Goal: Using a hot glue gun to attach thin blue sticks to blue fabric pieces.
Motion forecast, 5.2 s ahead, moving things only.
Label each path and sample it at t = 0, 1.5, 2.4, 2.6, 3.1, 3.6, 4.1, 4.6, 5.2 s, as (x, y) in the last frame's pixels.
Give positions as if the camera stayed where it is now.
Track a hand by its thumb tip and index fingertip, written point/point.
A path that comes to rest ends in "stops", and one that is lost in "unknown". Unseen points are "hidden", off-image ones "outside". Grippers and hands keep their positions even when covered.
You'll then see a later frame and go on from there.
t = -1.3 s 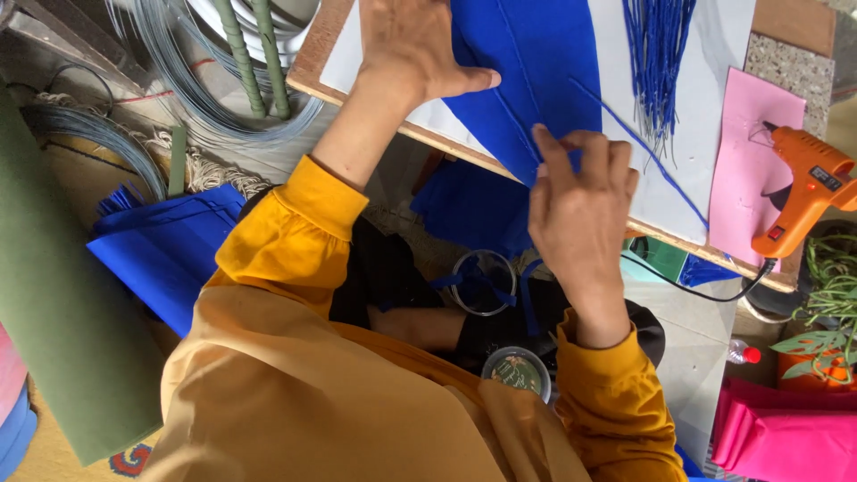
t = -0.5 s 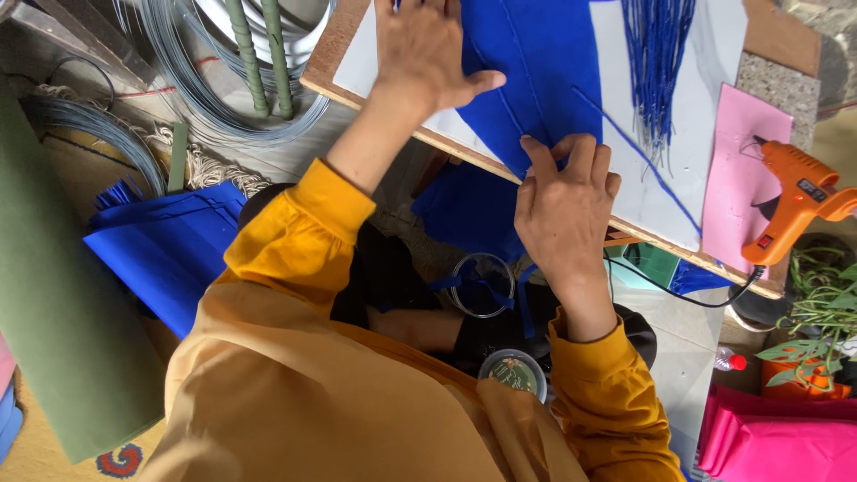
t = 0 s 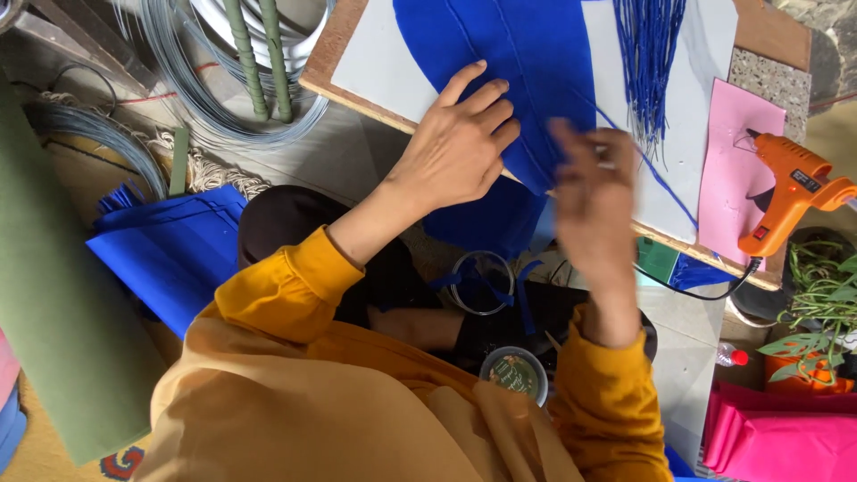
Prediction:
blue fabric petal: (506, 54) (506, 54) (513, 79) (491, 79) (476, 79) (475, 88) (471, 105) (462, 110) (462, 110)
thin blue stick: (643, 157) (643, 157) (643, 157) (643, 157) (644, 150) (602, 114) (557, 76) (517, 95) (515, 96)
left hand: (497, 146)/(500, 130) (535, 130)/(516, 122) (462, 77)/(449, 42) (442, 81)/(420, 36) (468, 82)/(460, 29) (492, 105)/(479, 57) (496, 116)/(481, 67) (498, 99)/(479, 46) (490, 101)/(482, 53)
right hand: (572, 177)/(554, 123) (590, 200)/(584, 161) (597, 224)/(593, 204) (590, 218)/(604, 208) (702, 195)/(702, 183) (727, 218)/(731, 195) (575, 119)/(568, 109) (540, 116)/(529, 101) (538, 117)/(524, 103)

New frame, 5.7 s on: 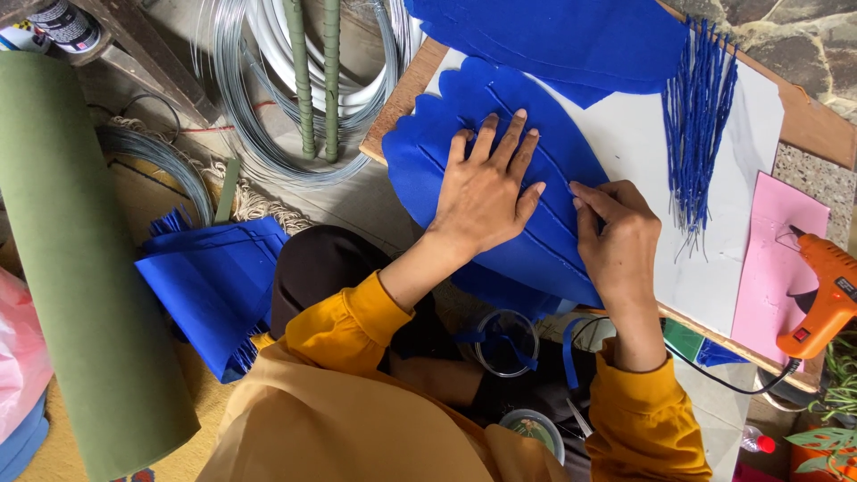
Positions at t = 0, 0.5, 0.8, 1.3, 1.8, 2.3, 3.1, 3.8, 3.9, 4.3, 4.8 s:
orange hot glue gun: (832, 285) (832, 285) (832, 285) (832, 285) (832, 285) (832, 285) (846, 276) outside (787, 94) (585, 83) (563, 96)
left hand: (538, 182)/(532, 132) (543, 183)/(533, 130) (543, 184)/(535, 134) (540, 184)/(536, 135) (538, 182)/(537, 135) (550, 159)/(534, 139) (544, 175)/(528, 126) (540, 184)/(527, 133) stops
right hand: (582, 200)/(570, 184) (707, 285)/(706, 266) (650, 310)/(660, 292) (644, 290)/(651, 279) (652, 286)/(657, 273) (663, 295)/(649, 278) (808, 295)/outside (855, 201)/(846, 185) (735, 143)/(734, 114) (563, 122)/(557, 106) (540, 122)/(544, 129)

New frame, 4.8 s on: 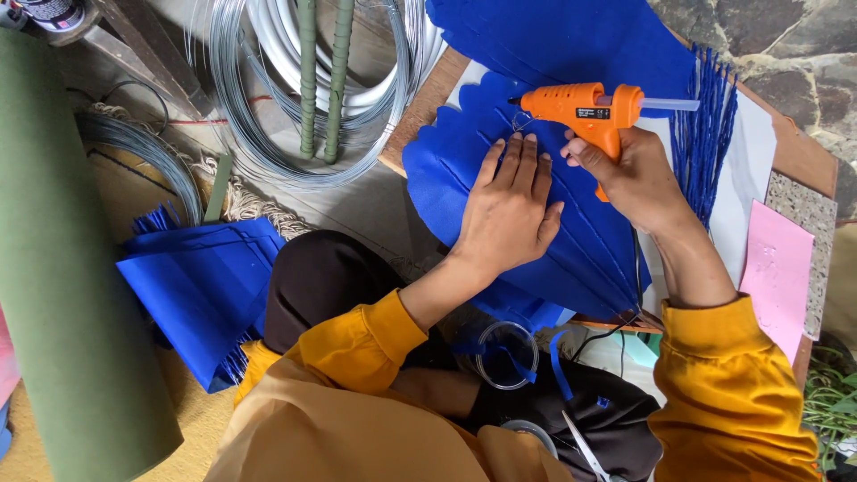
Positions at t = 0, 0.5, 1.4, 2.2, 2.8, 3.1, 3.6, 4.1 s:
orange hot glue gun: (589, 115) (585, 110) (583, 102) (599, 101) (656, 112) (663, 123) (789, 155) (840, 304)
right hand: (569, 138)/(570, 145) (571, 142)/(575, 151) (570, 138)/(575, 138) (581, 132)/(579, 129) (630, 134)/(616, 130) (639, 145)/(623, 137) (744, 178)/(739, 158) (797, 308)/(794, 322)

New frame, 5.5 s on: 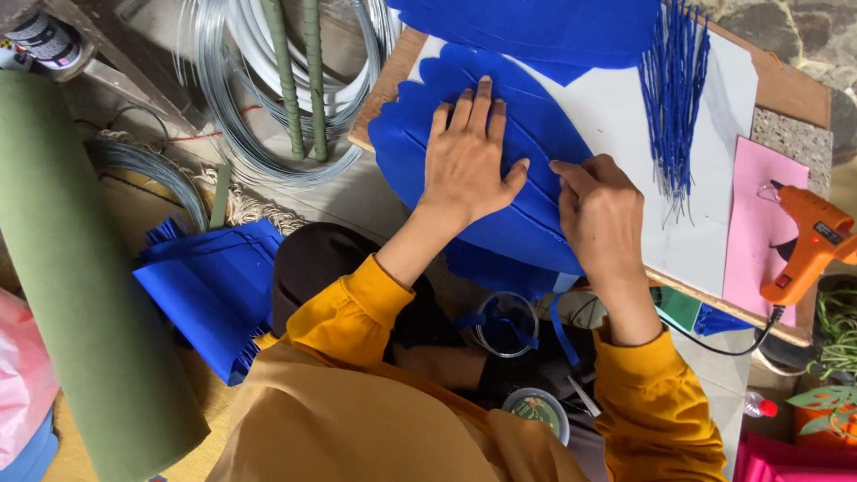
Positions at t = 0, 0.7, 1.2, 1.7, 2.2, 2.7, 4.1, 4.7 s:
left hand: (525, 159)/(492, 100) (524, 166)/(496, 108) (527, 162)/(505, 105) (517, 141)/(483, 97) (521, 143)/(492, 102) (516, 141)/(493, 102) outside (528, 154)/(529, 163)
right hand: (568, 185)/(555, 165) (574, 191)/(559, 167) (572, 181)/(561, 164) (574, 182)/(566, 160) (573, 184)/(557, 164) (575, 188)/(560, 166) (791, 301)/(818, 312) (757, 260)/(794, 269)

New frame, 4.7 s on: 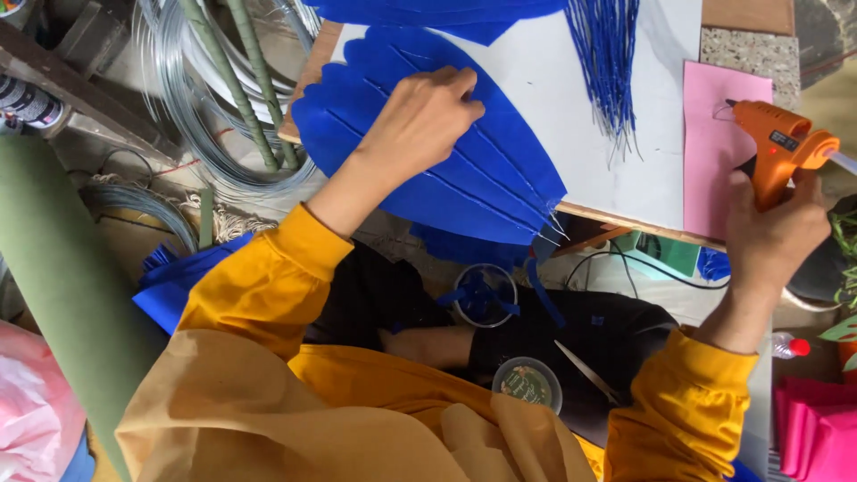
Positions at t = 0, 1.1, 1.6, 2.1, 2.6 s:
blue fabric petal: (431, 138) (422, 158) (441, 121) (465, 76) (480, 75)
thin blue stick: (483, 133) (483, 133) (490, 107) (497, 82) (519, 79)
orange hot glue gun: (779, 143) hidden (844, 226) (834, 188) (854, 149)
left hand: (449, 108)/(452, 116) (314, 122)/(298, 110) unknown
right hand: (739, 176)/(780, 177) (825, 227)/(786, 238) (806, 239)/(831, 227) (792, 244)/(815, 220) (794, 202)/(828, 157)

